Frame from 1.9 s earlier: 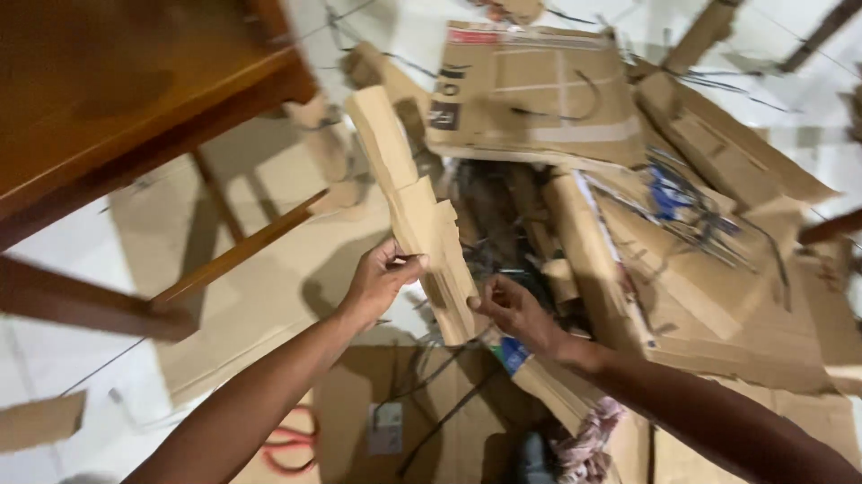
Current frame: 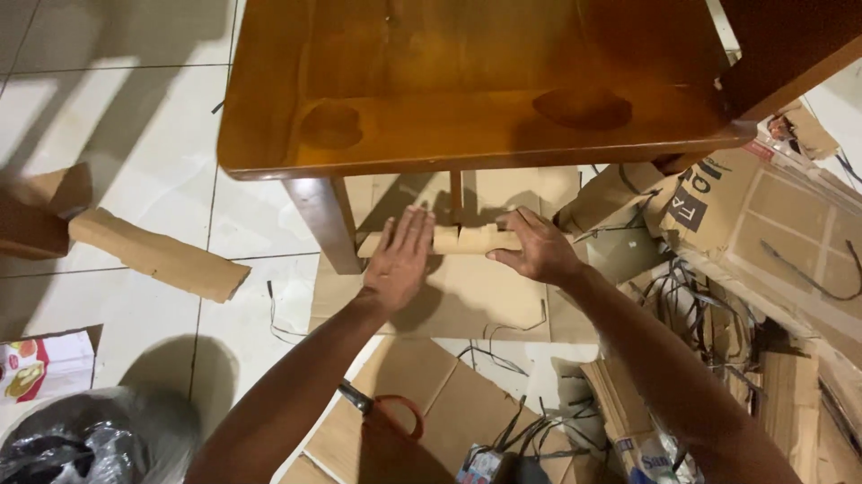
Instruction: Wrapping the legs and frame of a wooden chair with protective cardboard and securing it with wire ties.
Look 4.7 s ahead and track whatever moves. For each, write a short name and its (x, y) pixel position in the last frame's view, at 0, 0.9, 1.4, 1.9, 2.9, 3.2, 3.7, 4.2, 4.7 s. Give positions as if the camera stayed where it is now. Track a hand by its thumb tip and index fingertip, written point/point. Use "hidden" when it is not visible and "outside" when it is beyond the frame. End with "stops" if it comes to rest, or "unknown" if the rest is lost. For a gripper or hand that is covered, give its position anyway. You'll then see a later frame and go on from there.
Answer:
left hand: (422, 250)/(430, 213) (435, 258)/(411, 239) (422, 265)/(411, 236) (415, 263)/(403, 235) (405, 265)/(401, 234) (439, 266)/(444, 217) (426, 252)/(424, 249) (436, 253)/(425, 232) (400, 252)/(394, 221)
right hand: (492, 255)/(498, 226) (500, 261)/(497, 231) (494, 248)/(483, 224) (483, 242)/(472, 216) (482, 250)/(499, 230) (481, 248)/(493, 225) (491, 254)/(494, 237) (494, 254)/(506, 250) (492, 243)/(512, 243)

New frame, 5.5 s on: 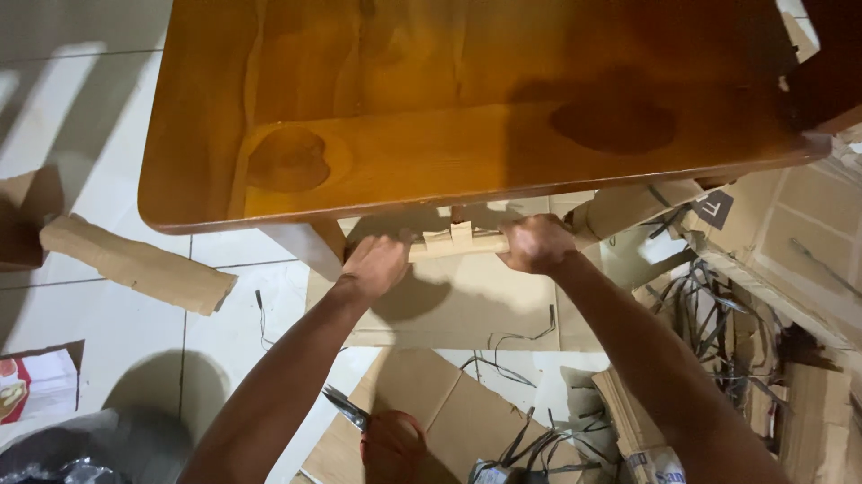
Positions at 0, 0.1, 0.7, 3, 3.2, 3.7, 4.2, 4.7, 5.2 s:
notched folded cardboard strip: (458, 243) (459, 243) (456, 244) (451, 259) (451, 259) (451, 259) (451, 259) (451, 259) (430, 252)
thin black tie: hidden hidden hidden (339, 370) (350, 345) (388, 335) (430, 362) (506, 322) (514, 283)
left hand: (403, 263)/(397, 234) (403, 262)/(397, 235) (410, 260)/(401, 240) (279, 405)/(299, 377) (325, 353)/(338, 342) (337, 353)/(336, 354) (403, 365)/(402, 363) (459, 320)/(458, 307) (493, 244)/(495, 216)
right hand: (504, 251)/(512, 239) (502, 250)/(511, 239) (502, 248)/(508, 236) (375, 353)/(350, 336) (368, 350)/(353, 329) (432, 322)/(433, 330) (451, 366)/(432, 333) (515, 326)/(512, 329) (519, 295)/(514, 299)

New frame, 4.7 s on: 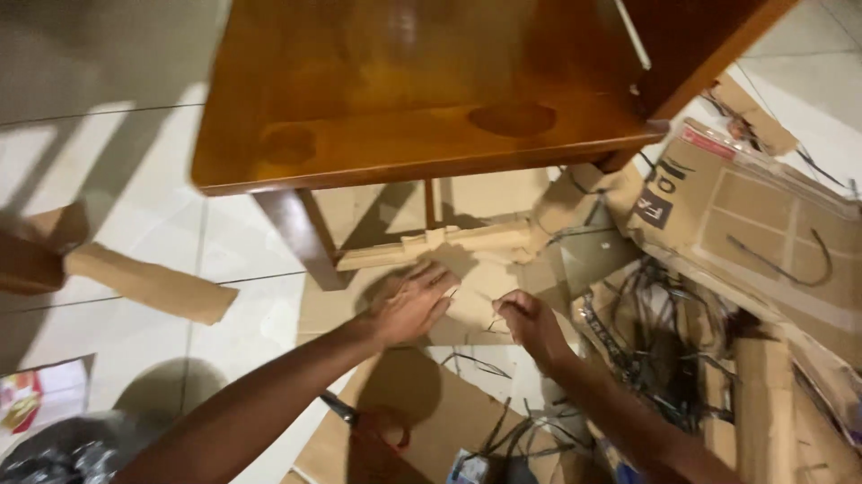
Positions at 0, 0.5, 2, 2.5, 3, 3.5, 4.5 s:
thin black tie: (490, 304) (501, 283) (498, 281) (503, 285) (495, 274) (502, 266) hidden
left hand: (450, 302)/(447, 290) (479, 250)/(479, 225) (493, 238)/(484, 246) (486, 242)/(481, 250) (497, 236)/(487, 249) (504, 235)/(490, 243) (493, 239)/(485, 251)
right hand: (498, 306)/(496, 311) (505, 292)/(503, 297) (507, 286)/(504, 280) (505, 297)/(497, 297) (496, 265)/(493, 259) (505, 273)/(496, 271) (506, 232)/(501, 234)

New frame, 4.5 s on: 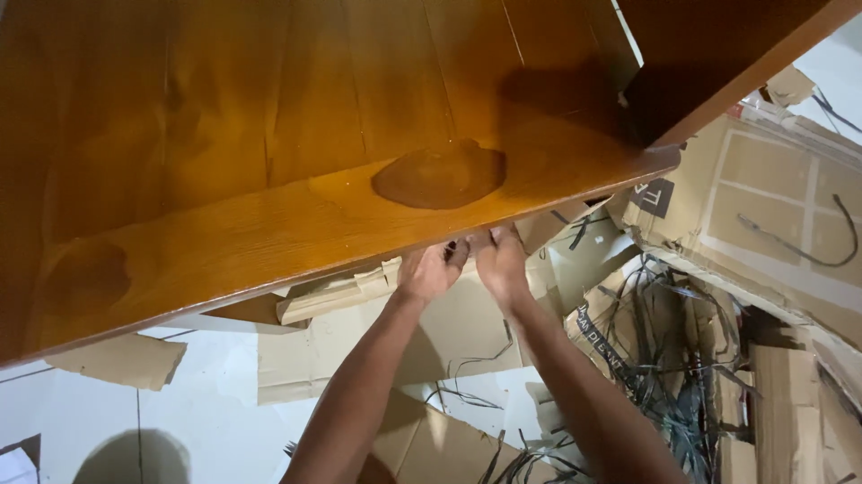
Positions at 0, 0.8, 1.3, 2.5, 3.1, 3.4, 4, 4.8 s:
left hand: (463, 249)/(455, 261) (459, 258)/(453, 267) (459, 248)/(454, 259) (463, 243)/(446, 258) (458, 247)/(456, 253) (463, 240)/(457, 248) (466, 257)/(475, 252) (472, 263)/(480, 263)
right hand: (477, 237)/(472, 237) (472, 230)/(465, 227) (490, 281)/(485, 269) (479, 288)/(471, 287) (485, 294)/(473, 298) (480, 286)/(472, 286) (486, 290)/(480, 282) (470, 281)/(471, 276)

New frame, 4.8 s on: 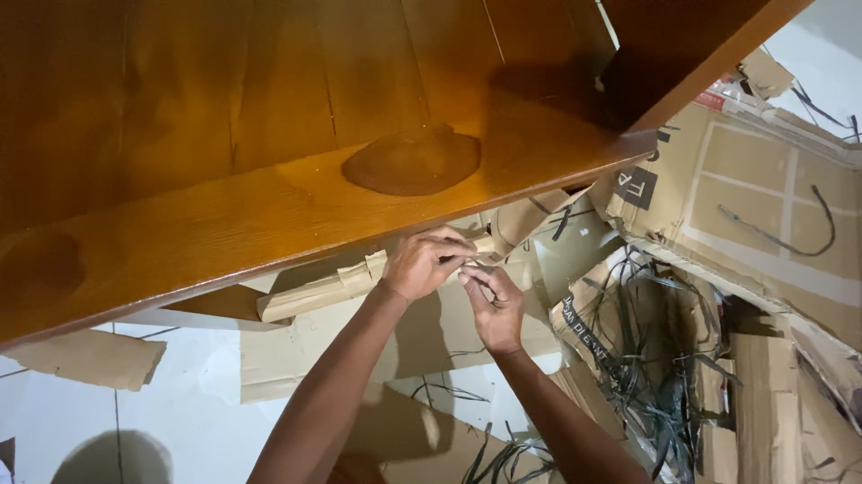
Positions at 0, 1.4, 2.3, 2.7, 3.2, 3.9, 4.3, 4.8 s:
left hand: (464, 258)/(472, 258) (458, 254)/(462, 259) (463, 262)/(471, 255) (461, 255)/(466, 248) (457, 245)/(459, 240) (456, 245)/(457, 238) (457, 238)/(449, 249) (456, 230)/(445, 258)
right hand: (461, 276)/(462, 271) (467, 261)/(466, 257) (472, 256)/(470, 259) (473, 254)/(467, 256) (472, 263)/(469, 266) (472, 275)/(469, 268) (473, 276)/(467, 269) (480, 280)/(473, 274)

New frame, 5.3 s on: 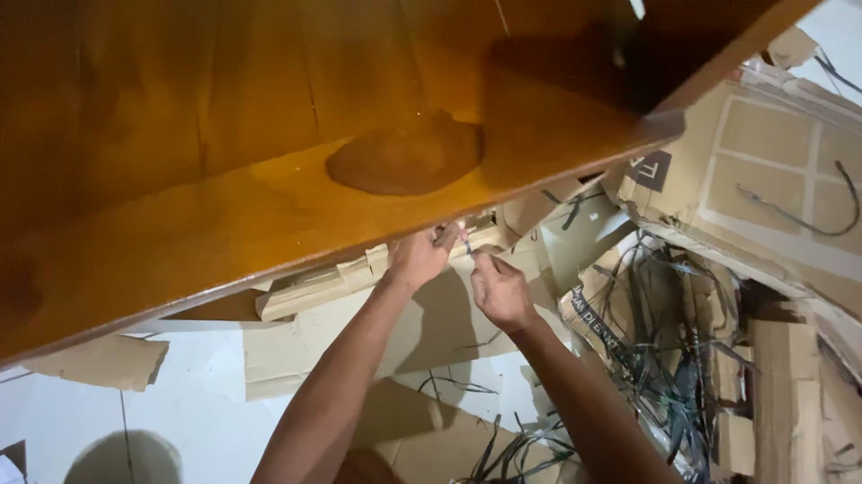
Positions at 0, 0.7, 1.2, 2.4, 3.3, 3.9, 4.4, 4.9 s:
left hand: (456, 232)/(441, 252) (463, 245)/(457, 237) (465, 242)/(463, 238) (463, 246)/(468, 242) (465, 244)/(466, 243) (461, 246)/(461, 242) stops
right hand: (474, 269)/(469, 261) (475, 265)/(476, 268) (477, 264)/(470, 263) (469, 259)/(466, 259) (475, 244)/(474, 246) stops

